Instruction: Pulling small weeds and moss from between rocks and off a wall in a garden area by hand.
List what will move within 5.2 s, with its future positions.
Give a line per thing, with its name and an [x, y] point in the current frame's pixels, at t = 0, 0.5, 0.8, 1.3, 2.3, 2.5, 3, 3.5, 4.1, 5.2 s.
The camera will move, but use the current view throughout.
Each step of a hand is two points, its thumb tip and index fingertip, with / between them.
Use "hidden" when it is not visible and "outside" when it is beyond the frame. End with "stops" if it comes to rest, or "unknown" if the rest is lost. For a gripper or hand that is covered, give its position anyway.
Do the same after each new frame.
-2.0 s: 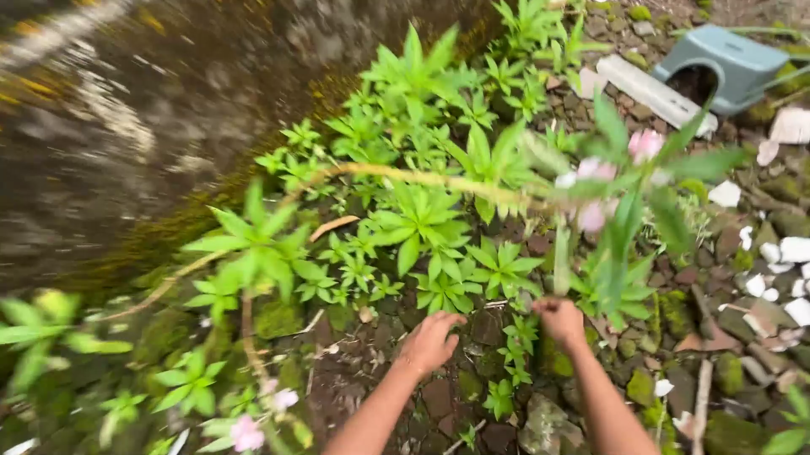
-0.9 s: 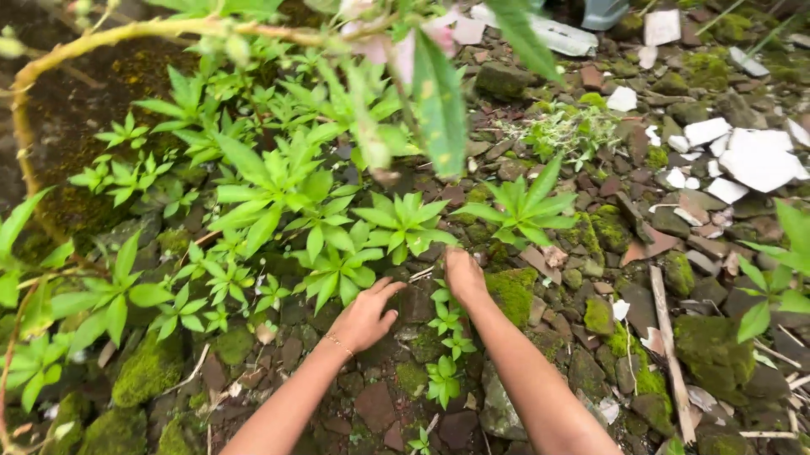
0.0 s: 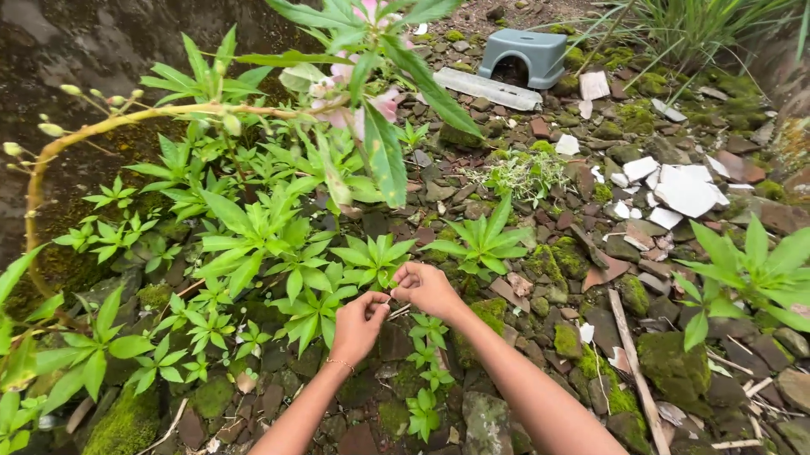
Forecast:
small light-green weed sprig: [386, 296] [445, 307] [462, 316] [473, 309] [470, 319] [488, 327] [611, 425] [625, 442] [638, 445] [626, 362]
long curved yellow stem with leafy tip: hidden outside outside outside outside outside outside outside outside [614, 405]
left hand: [388, 309]/[391, 304] [438, 317]/[439, 319] [450, 324]/[460, 325] [467, 320]/[473, 323] [462, 322]/[468, 325] [479, 329]/[482, 326] [599, 423]/[609, 421] [614, 444]/[622, 444] [630, 454]/[637, 454] [631, 368]/[625, 376]
right hand: [391, 296]/[397, 286] [473, 306]/[465, 308] [539, 310]/[529, 307] [541, 306]/[539, 299] [512, 293]/[518, 300] [530, 343]/[529, 350] outside outside outside [646, 365]/[637, 353]

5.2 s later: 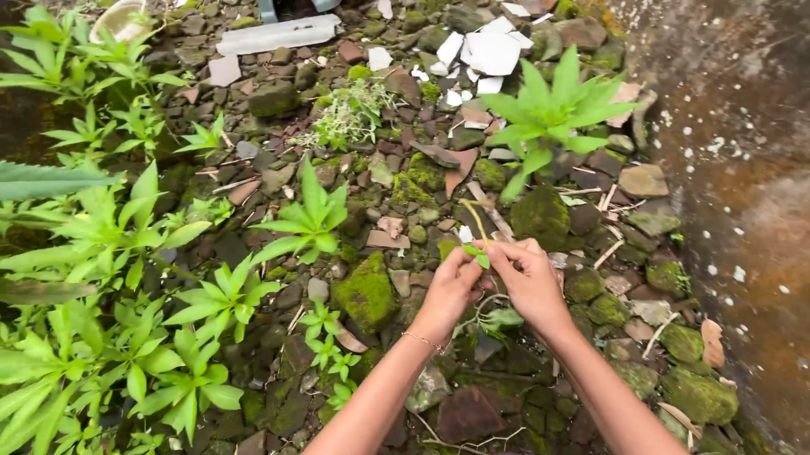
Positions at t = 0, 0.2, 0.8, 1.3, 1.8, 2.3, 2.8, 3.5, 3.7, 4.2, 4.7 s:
small light-green weed sprig: [477, 254] [440, 219] [452, 169] hidden hidden hidden hidden hidden hidden hidden hidden
long curved yellow stem with leafy tip: [487, 293] [475, 311] [398, 130] [389, 139] stops
tiny weed bits with thin roots: hidden hidden hidden hidden [621, 273] [568, 267] [564, 235] [525, 250] [506, 253] hidden hidden
left hand: [482, 257]/[483, 266] [441, 224]/[447, 232] [447, 179]/[433, 150] [590, 294]/[598, 289] [580, 276]/[586, 275] [566, 266]/[563, 266] [562, 232]/[560, 234] [526, 249]/[525, 253] [502, 250]/[499, 250] [391, 191]/[374, 183] [247, 367]/[261, 338]
right hand: [489, 250]/[481, 241] [468, 235]/[461, 225] [536, 260]/[533, 250] [673, 280]/[686, 271] [633, 279]/[629, 269] [685, 257]/[672, 248] [665, 258]/[656, 246] [530, 256]/[532, 245] [513, 257]/[526, 240] [440, 256]/[432, 243] [305, 319]/[301, 318]

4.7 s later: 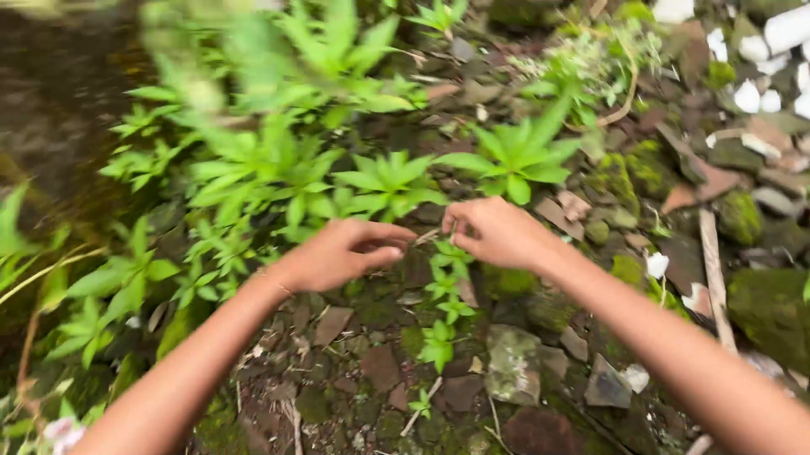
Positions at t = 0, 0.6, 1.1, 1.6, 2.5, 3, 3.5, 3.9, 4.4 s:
small green seedling with thin pale stem: hidden hidden [278, 256] [278, 256] [235, 280] [216, 287] [218, 283] [226, 278] [232, 276]
left hand: [399, 250]/[418, 232] [309, 314]/[313, 298] [242, 355]/[247, 345] [256, 338]/[264, 333] [235, 323]/[241, 303] [233, 312]/[243, 308] stops
right hand: [456, 240]/[450, 236] [378, 280]/[387, 280] [305, 295]/[304, 276] [290, 265]/[297, 258] [255, 278]/[257, 280] [240, 282]/[235, 272] [269, 259]/[278, 235] [282, 243]/[282, 240] [279, 240]/[279, 227]

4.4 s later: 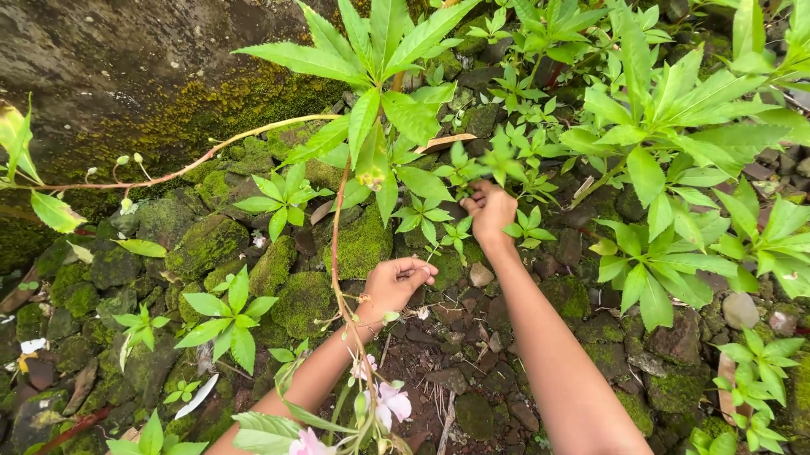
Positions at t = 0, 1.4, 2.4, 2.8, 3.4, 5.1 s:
small green seedling with thin pale stem: [454, 235] [449, 250] [535, 285] [704, 279] hidden hidden
tiny dark-green weed: [468, 191] [470, 207] [534, 282] [702, 275] hidden hidden
left hand: [427, 274]/[437, 273] [420, 265]/[431, 261] [511, 317]/[521, 293] [721, 314]/[703, 279] outside [376, 324]/[386, 311]
right hand: [463, 203]/[470, 189] [468, 215]/[463, 219] [531, 301]/[537, 277] [687, 277]/[704, 262] outside [482, 374]/[480, 368]

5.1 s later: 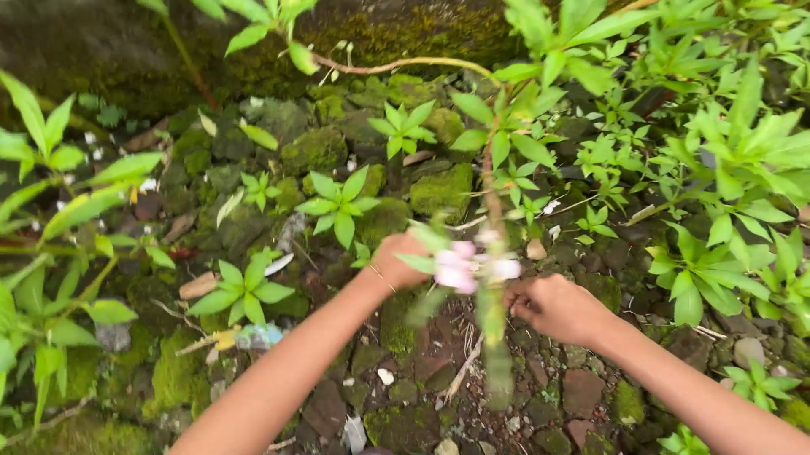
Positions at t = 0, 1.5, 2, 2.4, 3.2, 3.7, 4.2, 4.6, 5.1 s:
small bright-green leafy sprig: hidden hidden hidden [299, 253] [329, 255] [337, 249] [373, 239] [399, 235] [417, 205]
left hand: [440, 257]/[448, 252] [287, 267]/[272, 253] [258, 259]/[262, 261] [322, 258]/[318, 249] [301, 224]/[293, 210] [304, 232]/[309, 226] [365, 248]/[365, 227] [383, 264]/[383, 242] [415, 228]/[418, 213]
right hand: [519, 319]/[516, 316] [371, 278]/[364, 254] [356, 275]/[353, 247] [311, 271]/[308, 246] [333, 266]/[330, 265] [339, 262]/[333, 259] [378, 250]/[376, 243] [397, 247]/[397, 245] [417, 225]/[430, 199]

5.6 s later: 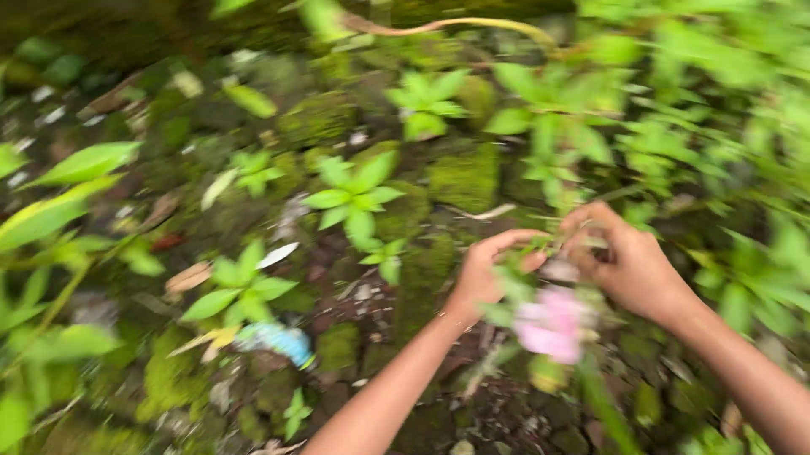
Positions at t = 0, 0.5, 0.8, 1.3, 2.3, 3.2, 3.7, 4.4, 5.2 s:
small bright-green leafy sprig: [544, 246] [720, 335] [678, 407] outside hidden hidden hidden hidden hidden
small green rosette seedling: hidden outside outside outside outside [751, 445] outside hidden hidden
left hand: [537, 252]/[541, 230] [663, 329]/[676, 327] [553, 390]/[568, 391] [562, 394]/[563, 398] [614, 399]/[616, 401] [698, 434]/[682, 410] outside [711, 409]/[719, 417] [688, 395]/[692, 393]
right hand: [570, 262]/[561, 228] [762, 355]/[736, 333] [701, 415]/[685, 411] outside outside [714, 443]/[707, 448] outside [731, 451]/[718, 436] [721, 416]/[717, 414]

